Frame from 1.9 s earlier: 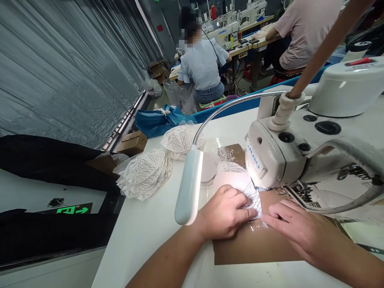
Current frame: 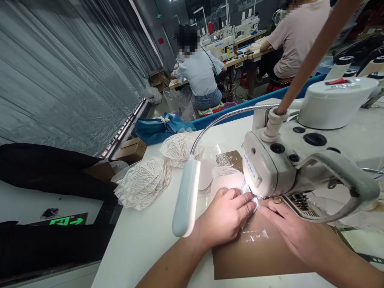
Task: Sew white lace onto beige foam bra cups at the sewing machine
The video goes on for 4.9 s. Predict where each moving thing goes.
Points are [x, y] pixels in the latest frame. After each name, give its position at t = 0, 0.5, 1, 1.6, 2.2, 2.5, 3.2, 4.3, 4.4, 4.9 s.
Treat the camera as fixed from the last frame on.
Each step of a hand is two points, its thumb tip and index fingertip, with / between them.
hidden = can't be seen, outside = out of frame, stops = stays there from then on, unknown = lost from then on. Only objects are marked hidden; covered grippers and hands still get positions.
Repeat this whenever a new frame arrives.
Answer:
beige foam bra cup with white lace: [234, 185] [230, 179] [246, 214] [255, 216] [248, 210] [242, 212] [247, 223] [249, 212] [247, 207] [239, 197]
left hand: [247, 216]/[257, 204] [240, 208]/[253, 196] [255, 236]/[246, 207] [264, 235]/[261, 205] [249, 225]/[243, 233] [243, 205]/[229, 216] [247, 240]/[247, 237] [253, 225]/[260, 214] [252, 226]/[260, 215] [247, 218]/[257, 205]

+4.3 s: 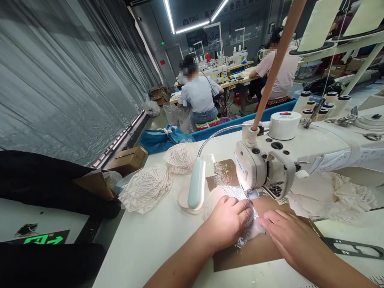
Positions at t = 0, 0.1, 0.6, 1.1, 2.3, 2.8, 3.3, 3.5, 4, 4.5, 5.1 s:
beige foam bra cup with white lace: [243, 210] [241, 205] [234, 197] [231, 191] [262, 258] [250, 257] [250, 258] [251, 260] [256, 259] [254, 260] [254, 266]
dark metal thread snips: hidden hidden hidden hidden hidden [287, 234] [263, 226] [263, 227] [263, 226] [265, 224] [260, 228]
left hand: [246, 219]/[252, 211] [245, 221]/[252, 212] [241, 214]/[249, 204] [237, 208]/[245, 198] [261, 282]/[265, 249] [251, 236]/[247, 227] [253, 237]/[253, 230] [254, 238]/[254, 234] [246, 237]/[242, 234] [254, 236]/[250, 232] [256, 241]/[251, 241]
right hand: [273, 228]/[260, 227] [274, 227]/[262, 230] [270, 220]/[254, 217] [268, 215]/[249, 208] unknown

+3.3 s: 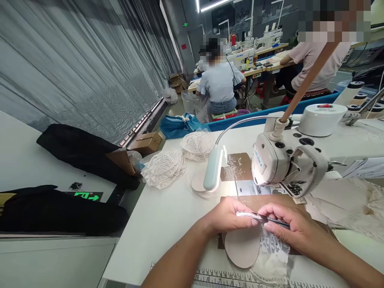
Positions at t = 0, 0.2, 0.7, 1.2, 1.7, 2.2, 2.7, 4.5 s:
beige foam bra cup with white lace: [254, 244] [255, 246] [260, 247] [258, 247] [257, 252] [257, 253] [261, 250] [255, 225]
left hand: [260, 226]/[261, 222] [261, 228]/[261, 225] [253, 225]/[248, 223] [261, 226]/[257, 222] [263, 231]/[256, 230] [263, 231]/[251, 231] [236, 222]/[243, 215] [252, 201]/[251, 198]
right hand: [264, 222]/[260, 221] [263, 220]/[257, 224] [260, 220]/[261, 231] [265, 218]/[257, 215] [260, 223]/[253, 223] [260, 221]/[257, 227] [261, 221]/[267, 234] unknown

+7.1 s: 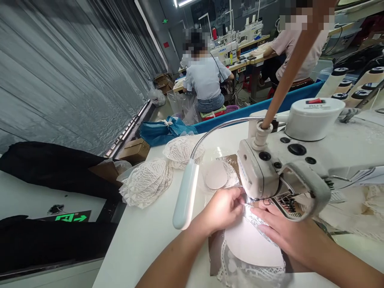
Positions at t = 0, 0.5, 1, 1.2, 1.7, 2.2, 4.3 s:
beige foam bra cup with white lace: [251, 244] [249, 242] [258, 241] [257, 238] [248, 236] [248, 232] [245, 230]
left hand: [239, 207]/[244, 208] [240, 199]/[242, 199] [257, 232]/[257, 210] [254, 226]/[254, 213] [242, 202]/[245, 195] [243, 194]/[248, 193] [245, 208]/[250, 194]

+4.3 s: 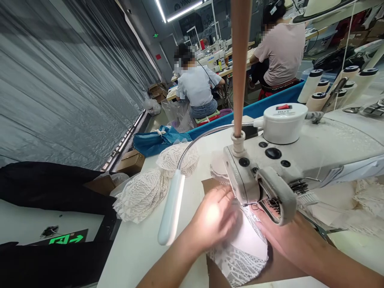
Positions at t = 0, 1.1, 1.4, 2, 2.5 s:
beige foam bra cup with white lace: [241, 237] [239, 233] [237, 227] stops
left hand: [240, 214]/[244, 198] [250, 236]/[250, 211] [244, 226]/[245, 209] [241, 228]/[251, 215] [242, 230]/[250, 211]

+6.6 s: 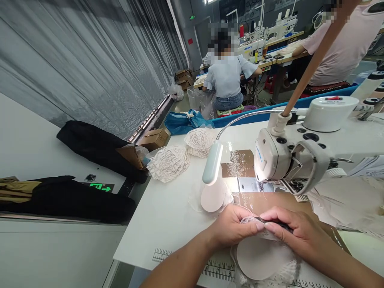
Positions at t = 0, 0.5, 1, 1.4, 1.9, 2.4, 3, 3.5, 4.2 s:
beige foam bra cup with white lace: [262, 254] [252, 244] [290, 263] [288, 257] stops
beige foam bra cup with white lace: [213, 197] [222, 204] [223, 225] [228, 233] [231, 237] [230, 239] [231, 241] [231, 243] [233, 231]
dark metal thread snips: [274, 223] [268, 250] [289, 227] [254, 208] [254, 204] [255, 213] [253, 212] [252, 212] [253, 208]
left hand: [265, 227]/[254, 235] [227, 194]/[229, 186] [227, 199]/[227, 202] [238, 218]/[239, 201] [245, 217]/[248, 215] [246, 221]/[244, 224] [246, 221]/[238, 222] [247, 223]/[238, 225] [235, 219]/[235, 203]
right hand: [263, 224]/[257, 224] [272, 243]/[253, 239] [277, 232]/[273, 228] [241, 207]/[249, 218] [254, 204]/[245, 201] [246, 212]/[244, 216] [246, 214]/[243, 216] [244, 211]/[245, 220] [245, 212]/[252, 223]

